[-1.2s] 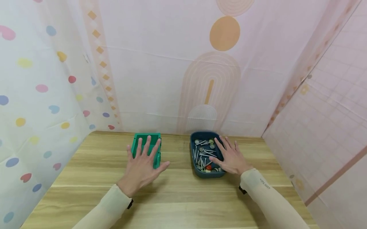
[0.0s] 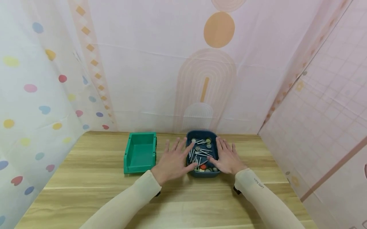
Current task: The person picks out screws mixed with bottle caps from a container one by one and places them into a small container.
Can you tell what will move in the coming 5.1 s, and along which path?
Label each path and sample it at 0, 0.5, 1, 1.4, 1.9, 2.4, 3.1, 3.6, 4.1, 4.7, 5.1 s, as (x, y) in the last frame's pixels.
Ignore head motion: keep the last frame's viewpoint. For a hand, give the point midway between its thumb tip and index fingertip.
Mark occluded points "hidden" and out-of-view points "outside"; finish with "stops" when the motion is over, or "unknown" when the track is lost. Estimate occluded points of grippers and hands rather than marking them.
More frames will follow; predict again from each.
silver screw: hidden hidden hidden hidden hidden hidden hidden hidden hidden (164, 143) (151, 141)
left hand: (187, 152) (196, 152) (200, 152) (200, 153) (199, 151) (199, 153) (198, 150) (194, 149) (186, 148) (158, 143) (143, 141)

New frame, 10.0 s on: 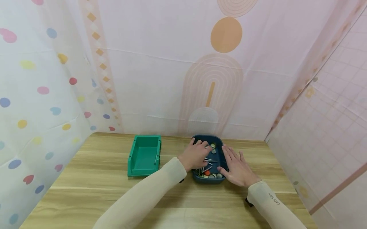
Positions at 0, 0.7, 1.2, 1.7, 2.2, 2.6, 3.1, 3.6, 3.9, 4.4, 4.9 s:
silver screw: hidden hidden hidden hidden hidden hidden hidden hidden (200, 157) (192, 152) (180, 147)
left hand: (201, 155) (202, 160) (202, 160) (202, 159) (202, 159) (200, 157) (201, 155) (200, 155) (196, 155) (184, 151) (172, 148)

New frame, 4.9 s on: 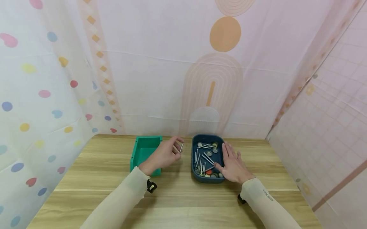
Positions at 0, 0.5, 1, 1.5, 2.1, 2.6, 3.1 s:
silver screw: (182, 147) (169, 144) (155, 144) (152, 147) (153, 150) (153, 154) (156, 159)
left hand: (174, 148) (161, 145) (148, 144) (146, 147) stops

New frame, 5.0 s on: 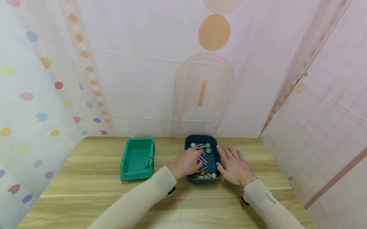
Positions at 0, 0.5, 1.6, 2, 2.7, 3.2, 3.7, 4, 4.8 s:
silver screw: (202, 159) hidden hidden hidden hidden hidden hidden hidden (160, 148)
left hand: (194, 159) (198, 159) (196, 158) (196, 158) (195, 159) (195, 157) (190, 155) (181, 154) (153, 148)

